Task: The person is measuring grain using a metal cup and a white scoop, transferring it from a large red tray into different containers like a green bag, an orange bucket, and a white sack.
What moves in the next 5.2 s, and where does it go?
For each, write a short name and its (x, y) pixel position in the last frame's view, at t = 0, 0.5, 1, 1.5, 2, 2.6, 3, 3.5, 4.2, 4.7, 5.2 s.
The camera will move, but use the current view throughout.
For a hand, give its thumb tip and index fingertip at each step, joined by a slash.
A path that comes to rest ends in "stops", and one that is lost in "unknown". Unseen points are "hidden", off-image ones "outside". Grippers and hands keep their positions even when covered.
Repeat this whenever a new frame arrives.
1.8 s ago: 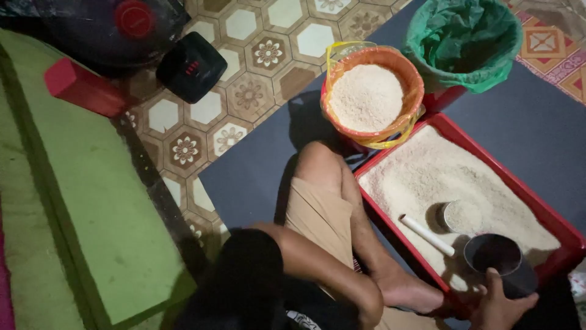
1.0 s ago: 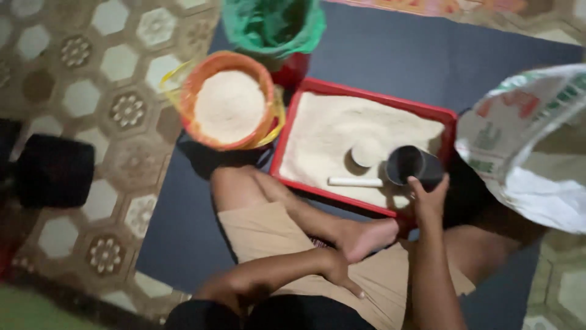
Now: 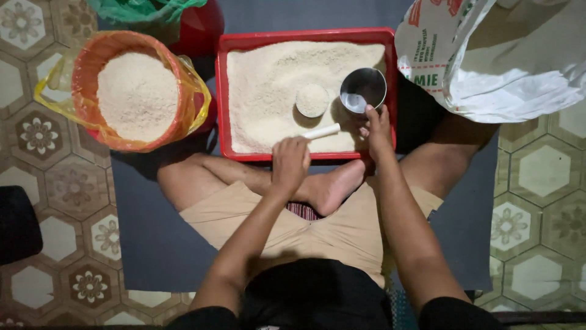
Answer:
small steel measuring cup: (311, 102) (311, 102) (311, 102) (311, 102) (311, 102) (311, 102) (311, 102) (304, 94) (150, 86) (142, 84) (134, 84)
white plastic tube: (314, 135) (310, 134) (311, 74) (320, 97) (311, 99) (317, 116) (313, 133) stops
left hand: (308, 150)/(309, 141) (302, 142)/(302, 127) (302, 90)/(300, 72) (306, 108)/(310, 94) (300, 114)/(302, 97) (303, 128)/(308, 112) (315, 131)/(297, 104) (321, 104)/(287, 76) (120, 92)/(107, 78) (98, 93)/(119, 72) (85, 96)/(106, 70)
right hand: (366, 103)/(382, 103) (373, 110)/(392, 98) (385, 103)/(395, 104) (384, 104)/(394, 106) (384, 100)/(394, 103) (383, 102)/(393, 106) (383, 102)/(391, 107) (383, 105)/(393, 111) stops

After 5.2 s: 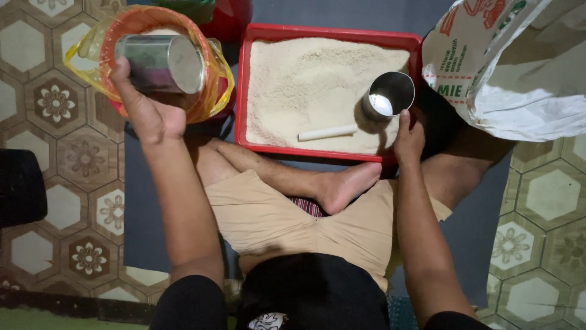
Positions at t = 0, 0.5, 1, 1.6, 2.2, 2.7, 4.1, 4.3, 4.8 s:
large dark metal cup: (390, 95) (390, 95) (391, 96) (351, 84) (380, 74) (355, 81) (375, 99) (391, 98) (398, 79)
small steel measuring cup: (160, 63) (163, 67) (222, 78) (304, 114) (300, 104) (309, 90) (320, 87) (337, 82) (346, 91)
left hand: (120, 68)/(139, 45) (138, 67)/(147, 55) (209, 80)/(191, 54) (302, 102)/(283, 107) (311, 117)/(283, 88) (321, 96)/(292, 87) (324, 98)/(310, 87) (343, 97)/(349, 88) (341, 135)/(341, 123)
right hand: (405, 113)/(407, 120) (405, 114)/(408, 118) (396, 109)/(411, 95) (356, 84)/(377, 79) (357, 98)/(384, 62) (341, 93)/(374, 68) (380, 105)/(404, 97) (387, 108)/(424, 100) (373, 102)/(431, 67)

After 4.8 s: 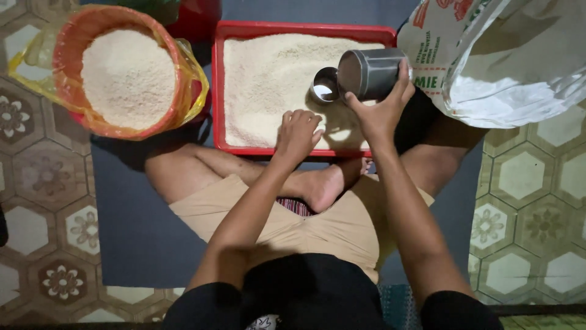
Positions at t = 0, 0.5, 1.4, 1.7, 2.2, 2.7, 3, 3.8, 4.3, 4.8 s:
large dark metal cup: (372, 73) (364, 68) (359, 62) (379, 86) (355, 128) (318, 125) (318, 118) (356, 98) (372, 73) (365, 67)
white plastic tube: (322, 134) (305, 130) (269, 99) stops
left hand: (320, 130)/(318, 119) (300, 132)/(302, 121) (264, 111)/(257, 95) (266, 131)/(251, 120) (290, 131)/(264, 122) (294, 113)/(284, 114) (297, 114)/(298, 100) (303, 148)/(298, 136) (268, 119)/(260, 103) (265, 117)/(258, 104)
right hand: (349, 97)/(403, 61) (342, 98)/(384, 54) (342, 96)/(368, 60) (351, 116)/(403, 79) (326, 147)/(366, 110) (294, 138)/(331, 110) (299, 131)/(338, 109) (344, 110)/(393, 91) (350, 98)/(402, 54) (345, 97)/(387, 47)

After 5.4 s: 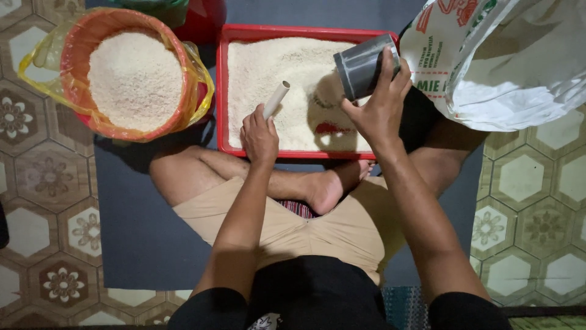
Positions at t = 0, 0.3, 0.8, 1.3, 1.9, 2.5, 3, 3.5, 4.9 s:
large dark metal cup: (366, 68) (361, 67) (382, 86) (378, 110) (370, 114) (384, 107) (394, 99) (390, 99) (380, 106)
white plastic tube: (272, 104) (271, 104) (270, 105) (269, 104) (292, 88) (327, 70) (332, 80) (335, 92) (315, 143)
left hand: (271, 120)/(262, 104) (270, 121)/(262, 103) (273, 119)/(262, 106) (276, 119)/(265, 105) (296, 108)/(288, 93) (321, 90)/(316, 75) (323, 98)/(322, 83) (324, 109)/(323, 93) (305, 149)/(311, 136)
right hand: (347, 100)/(384, 49) (348, 101)/(375, 54) (360, 115)/(407, 74) (360, 125)/(410, 105) (353, 130)/(399, 103) (373, 114)/(408, 106) (402, 106)/(406, 116) (395, 108)/(416, 106) (376, 111)/(411, 110)

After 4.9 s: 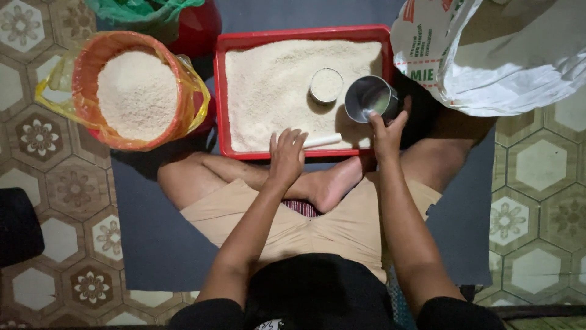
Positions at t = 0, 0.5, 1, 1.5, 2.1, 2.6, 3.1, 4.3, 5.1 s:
large dark metal cup: (372, 100) (390, 96) (390, 96) (383, 97) (378, 96) (377, 97) (378, 97) (375, 98) (369, 95)
small steel measuring cup: (326, 86) (328, 85) (307, 79) (158, 71) (130, 87) (123, 79) (118, 84) (124, 83) (266, 119)
left hand: (302, 149)/(307, 135) (345, 104)/(311, 72) (326, 90)/(288, 62) (152, 73)/(102, 63) (98, 92)/(105, 74) (82, 88)/(100, 67) (77, 94)/(92, 71) (99, 91)/(105, 72) (258, 112)/(248, 116)
right hand: (366, 106)/(406, 102) (400, 106)/(400, 101) (400, 102)/(393, 106) (393, 112)/(396, 95) (389, 111)/(400, 93) (388, 112)/(399, 94) (389, 112)/(398, 92) (386, 111)/(401, 96) (345, 117)/(381, 85)

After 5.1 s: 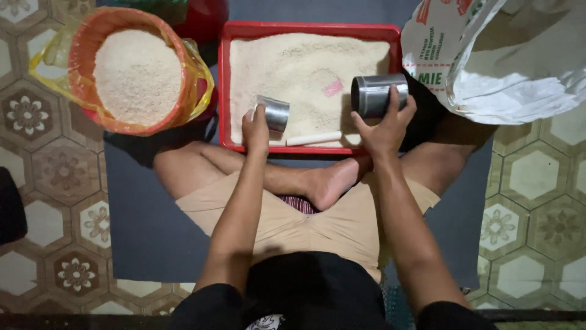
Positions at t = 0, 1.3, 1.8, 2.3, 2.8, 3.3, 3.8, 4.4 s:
large dark metal cup: (379, 95) (368, 65) (316, 84) (365, 97) (381, 91) (383, 78) (368, 70) (364, 62)
small steel measuring cup: (271, 114) (252, 114) (281, 100) (302, 96) (328, 87) stops
white plastic tube: (313, 138) (313, 138) (313, 138) (313, 138) (313, 138) (316, 140) (293, 123) (278, 116)
left hand: (264, 105)/(252, 109) (273, 122)/(229, 107) (300, 109)/(259, 94) (323, 112)/(277, 83) (328, 108)/(345, 90) (316, 144)/(318, 129) (290, 132)/(296, 115) (278, 125)/(276, 110)
right hand: (352, 117)/(393, 86) (353, 85)/(389, 49) (302, 111)/(325, 68) (364, 110)/(393, 97) (368, 109)/(416, 89) (359, 101)/(415, 66) (346, 101)/(396, 57) (345, 99)/(386, 50)

